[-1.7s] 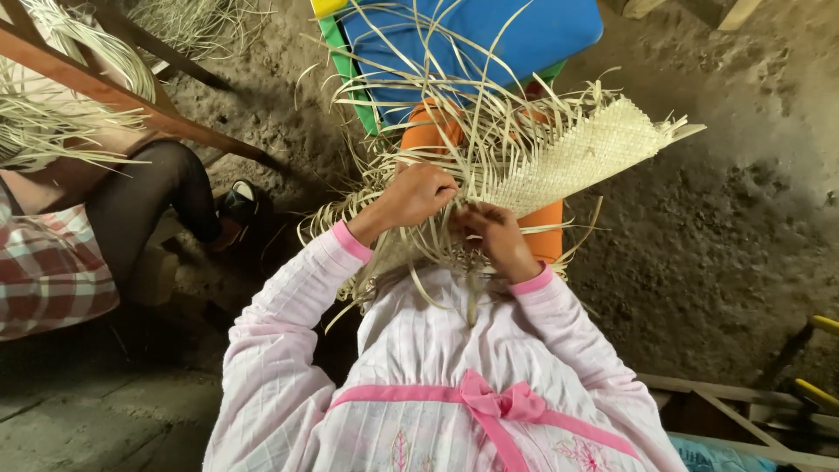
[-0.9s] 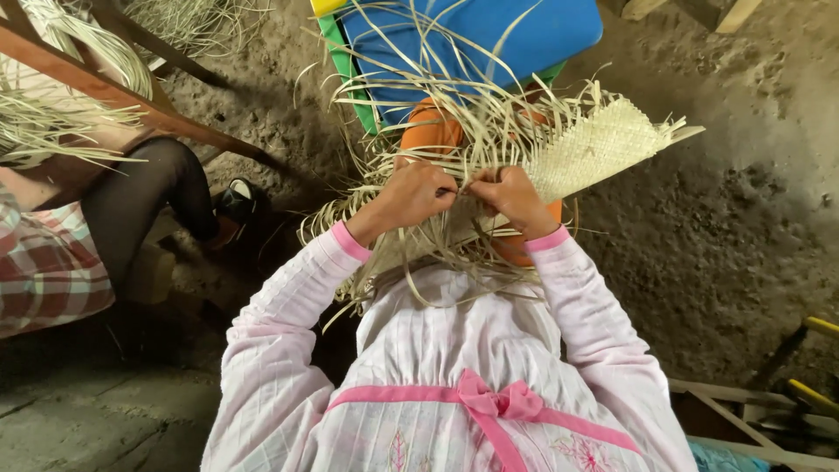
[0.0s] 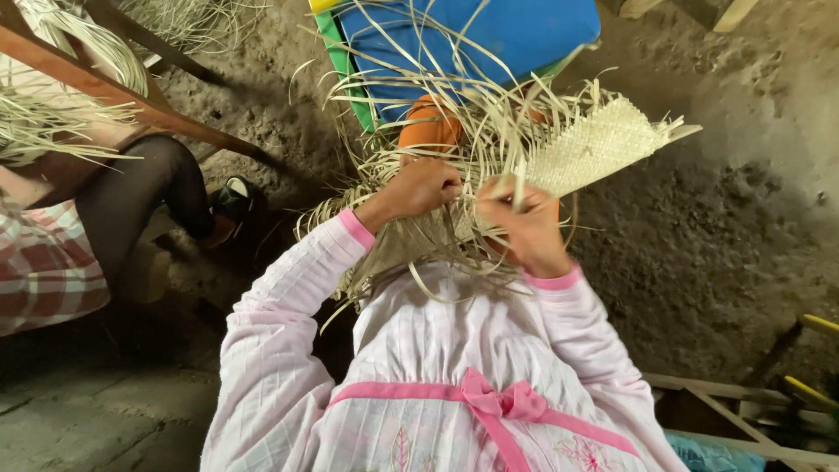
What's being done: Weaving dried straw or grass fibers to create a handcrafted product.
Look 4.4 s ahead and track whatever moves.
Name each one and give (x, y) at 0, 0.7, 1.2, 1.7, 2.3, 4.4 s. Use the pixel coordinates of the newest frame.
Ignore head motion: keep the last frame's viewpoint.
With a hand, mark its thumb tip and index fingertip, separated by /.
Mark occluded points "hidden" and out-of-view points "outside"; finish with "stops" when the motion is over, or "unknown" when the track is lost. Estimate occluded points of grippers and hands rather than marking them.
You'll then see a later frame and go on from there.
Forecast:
right hand: (472, 210)/(477, 207) (464, 215)/(465, 225) (521, 166)/(518, 164) (476, 181)/(484, 185) (458, 226)/(463, 221) (475, 221)/(482, 218)

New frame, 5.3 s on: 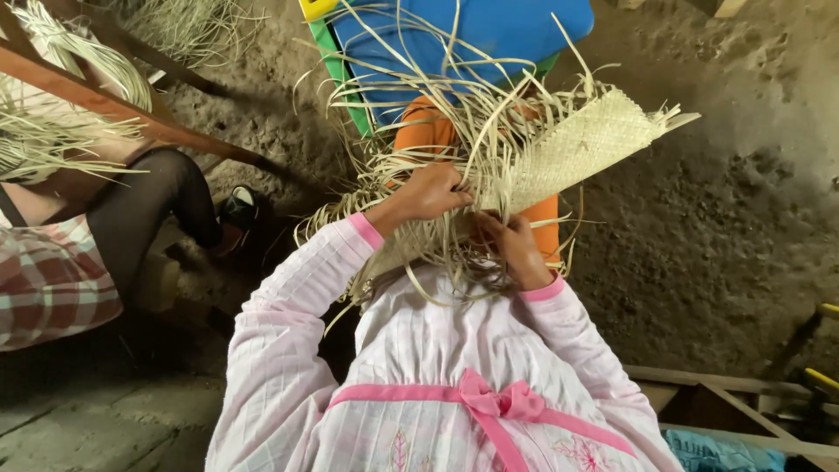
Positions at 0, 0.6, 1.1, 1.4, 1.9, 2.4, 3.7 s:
left hand: (473, 200)/(446, 205) (465, 210)/(449, 207) (467, 198)/(447, 199) (472, 193)/(447, 198) (469, 195)/(451, 201) (474, 190)/(445, 188) (465, 14)/outside
right hand: (467, 212)/(470, 223) (504, 173)/(515, 179) (482, 186)/(490, 182) (468, 226)/(470, 218) (643, 245)/(603, 178) (793, 274)/(760, 283) (467, 229)/(468, 215)

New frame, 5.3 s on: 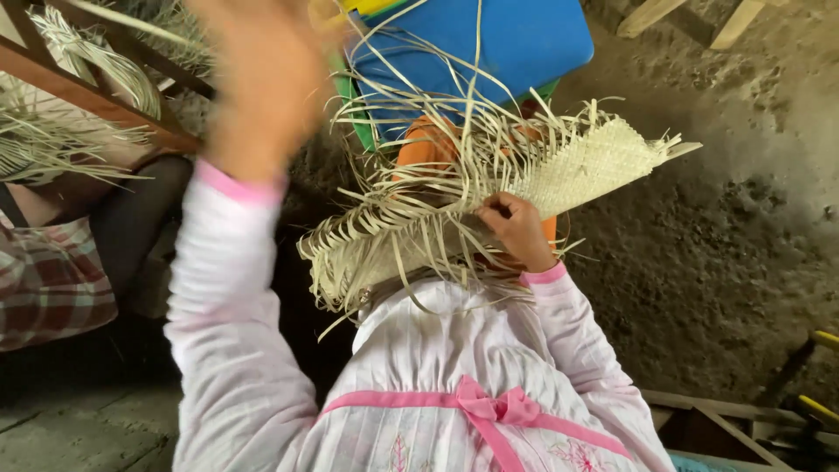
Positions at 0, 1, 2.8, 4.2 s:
partly woven straw piece on a wooden slat: (485, 203) (484, 210) (499, 213) (473, 238)
left hand: (293, 72)/(276, 37) outside/(30, 320) (462, 199)/(456, 193) (326, 303)/(331, 290)
right hand: (481, 211)/(483, 209) (502, 229)/(497, 226) (542, 199)/(500, 190) (552, 218)/(524, 194)

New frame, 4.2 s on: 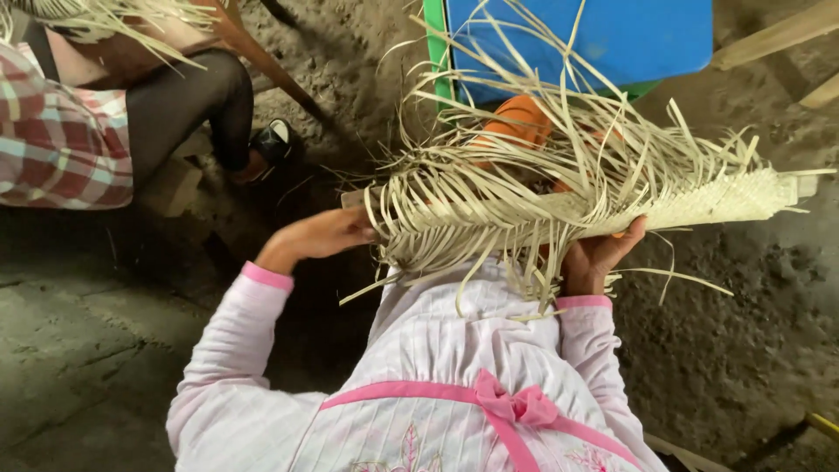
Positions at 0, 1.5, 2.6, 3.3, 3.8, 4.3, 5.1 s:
partly woven straw piece on a wooden slat: (551, 212) (561, 211) (537, 193) (531, 196) (527, 191) (537, 192) (549, 192)
left hand: (372, 239)/(378, 228) (372, 248)/(376, 218) (356, 202)/(361, 206) (346, 210)/(349, 203) (332, 235)/(337, 197) (486, 174)/(483, 167) (489, 178)/(485, 169)
right hand: (645, 213)/(612, 183) (660, 193)/(620, 172) (606, 190)/(585, 197) (594, 189)/(583, 204) (590, 184)/(585, 197) (588, 188)/(583, 198) (597, 184)/(600, 191)

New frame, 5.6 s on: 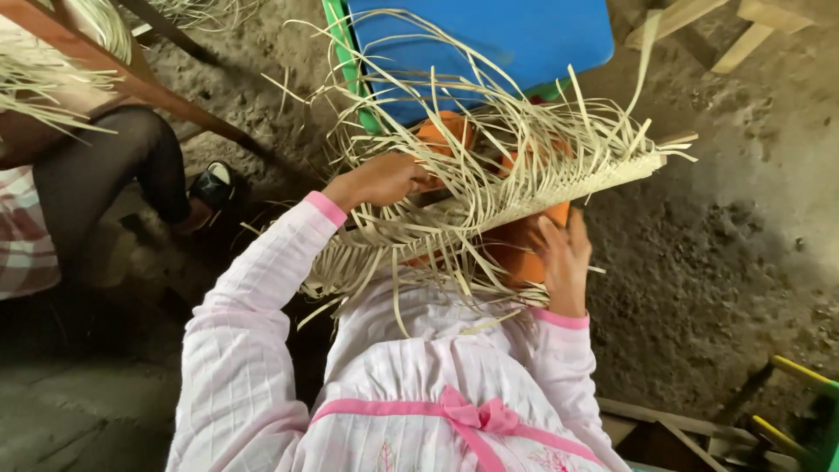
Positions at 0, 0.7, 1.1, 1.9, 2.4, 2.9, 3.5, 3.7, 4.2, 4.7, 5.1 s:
left hand: (421, 193)/(429, 188) (454, 219)/(448, 221) (447, 215)/(445, 218) (452, 211)/(446, 218) (447, 212)/(439, 221) (458, 214)/(441, 229) (450, 220)/(436, 226) (453, 219)/(440, 229) (465, 222)/(451, 234) (448, 223)/(444, 234) (457, 228)/(456, 238)
right hand: (543, 219)/(576, 204) (473, 212)/(467, 207) (451, 246)/(450, 238) (460, 218)/(462, 217) (463, 213)/(471, 207) (447, 248)/(455, 243) (572, 244)/(575, 219) (527, 221)/(527, 219) (460, 235)/(455, 246) (482, 226)/(474, 239) (471, 221)/(474, 215)

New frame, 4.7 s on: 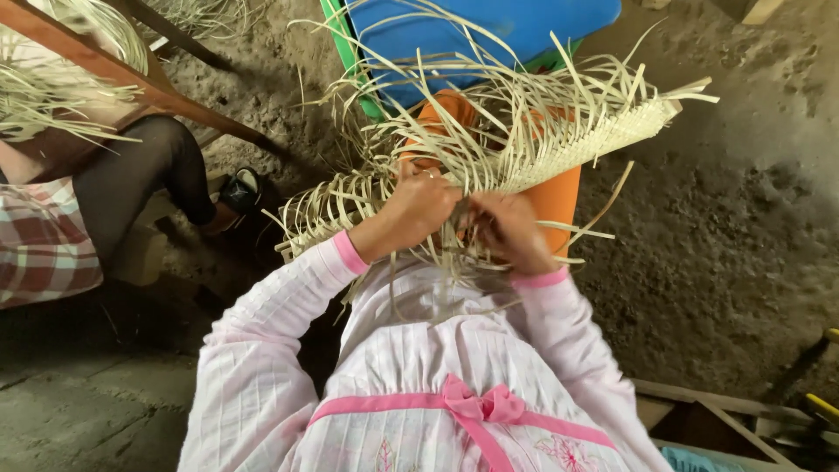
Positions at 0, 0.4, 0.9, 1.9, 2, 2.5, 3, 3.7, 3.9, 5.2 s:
left hand: (445, 196)/(441, 208) (452, 200)/(452, 211) (449, 201)/(440, 210) (458, 191)/(442, 206) (459, 191)/(442, 205) (465, 194)/(443, 209) (456, 203)/(446, 211) (457, 200)/(444, 208) (452, 201)/(445, 207) (469, 194)/(440, 205)
right hand: (477, 196)/(470, 210) (467, 193)/(471, 187) (463, 197)/(468, 190) (505, 229)/(503, 210) (468, 215)/(468, 212) (464, 210)/(462, 215) (571, 230)/(548, 183) (465, 193)/(466, 194) (482, 198)/(487, 190) (465, 220)/(473, 235)

